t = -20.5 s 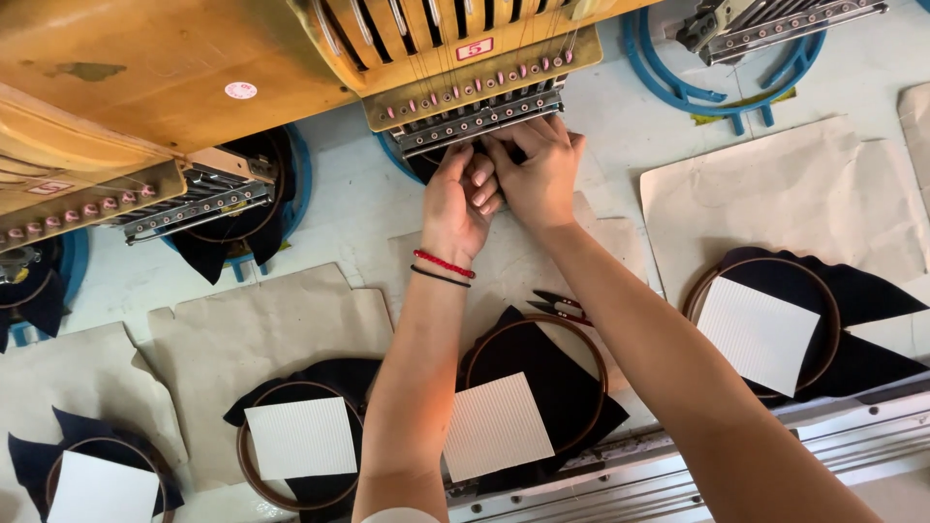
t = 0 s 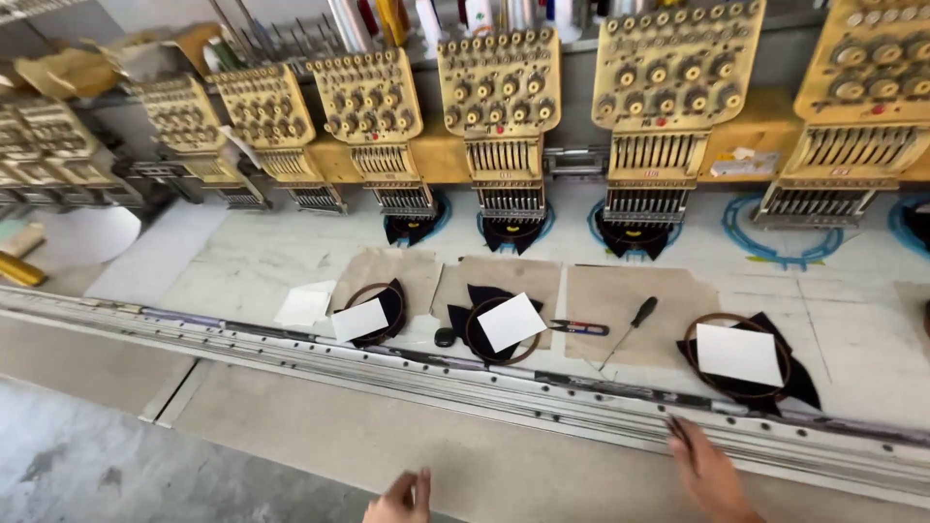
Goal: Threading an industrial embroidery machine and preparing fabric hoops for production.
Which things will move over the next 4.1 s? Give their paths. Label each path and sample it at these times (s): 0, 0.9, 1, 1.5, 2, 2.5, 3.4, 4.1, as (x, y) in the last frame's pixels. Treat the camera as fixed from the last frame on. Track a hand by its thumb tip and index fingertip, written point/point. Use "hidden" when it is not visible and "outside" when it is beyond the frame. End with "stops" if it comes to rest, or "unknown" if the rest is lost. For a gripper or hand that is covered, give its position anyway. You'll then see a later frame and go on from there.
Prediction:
red and black thread snips: (679, 431) (611, 387) (614, 387) (555, 334) (524, 300) (535, 343) (510, 296) (502, 338)
white backing paper square: (510, 321) (510, 321) (510, 321) (510, 321) (510, 321) (510, 321) (487, 313) (491, 311)
left hand: (426, 471)/(420, 502) (500, 167)/(495, 154) (497, 159)/(498, 159) (486, 275)/(488, 277) (488, 273)/(490, 277) (487, 263)/(490, 267) (483, 265)/(486, 268) (492, 273)/(494, 275)
right hand: (671, 438)/(672, 418) (594, 377)/(600, 375) (596, 379)/(601, 377) (535, 324)/(545, 310) (507, 298)/(512, 288) (520, 318)/(542, 317) (488, 288)/(494, 279) (491, 266)/(473, 240)

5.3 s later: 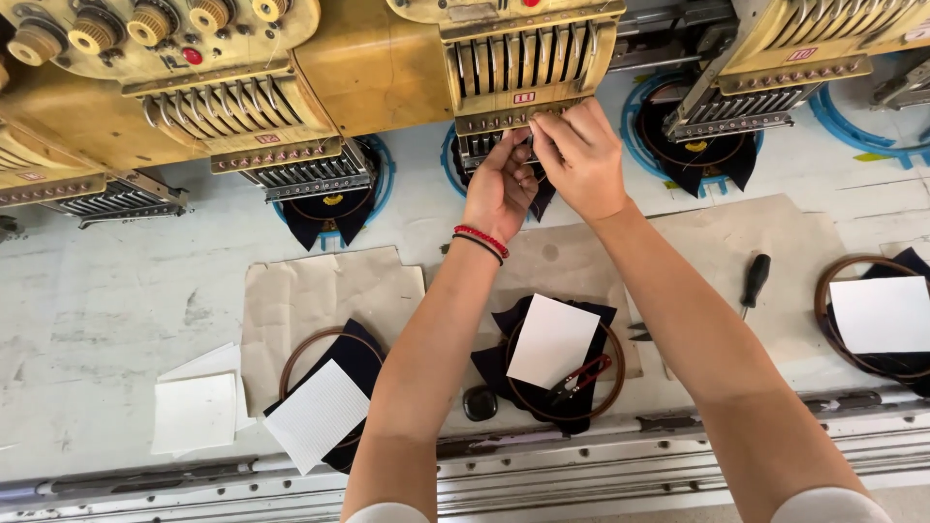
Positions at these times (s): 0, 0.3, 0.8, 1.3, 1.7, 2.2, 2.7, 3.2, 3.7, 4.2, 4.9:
yellow embroidery thread: (529, 132) (527, 132) (528, 133) (527, 131) (522, 199) (530, 164) (523, 171) (519, 193) (528, 179) stops
left hand: (509, 131)/(527, 131) (508, 130)/(525, 131) (510, 130)/(522, 129) (517, 135)/(522, 140) (514, 197)/(521, 199) (514, 170)/(528, 167) (523, 175)/(517, 181) (490, 203)/(503, 196) (512, 186)/(523, 173) stops
right hand: (537, 122)/(537, 120) (537, 119)/(537, 119) (538, 124)/(538, 122) (537, 129)/(533, 120) (530, 196)/(525, 197) (539, 151)/(535, 155) (525, 164)/(523, 159) (540, 189)/(543, 189) (532, 174)/(533, 173) stops

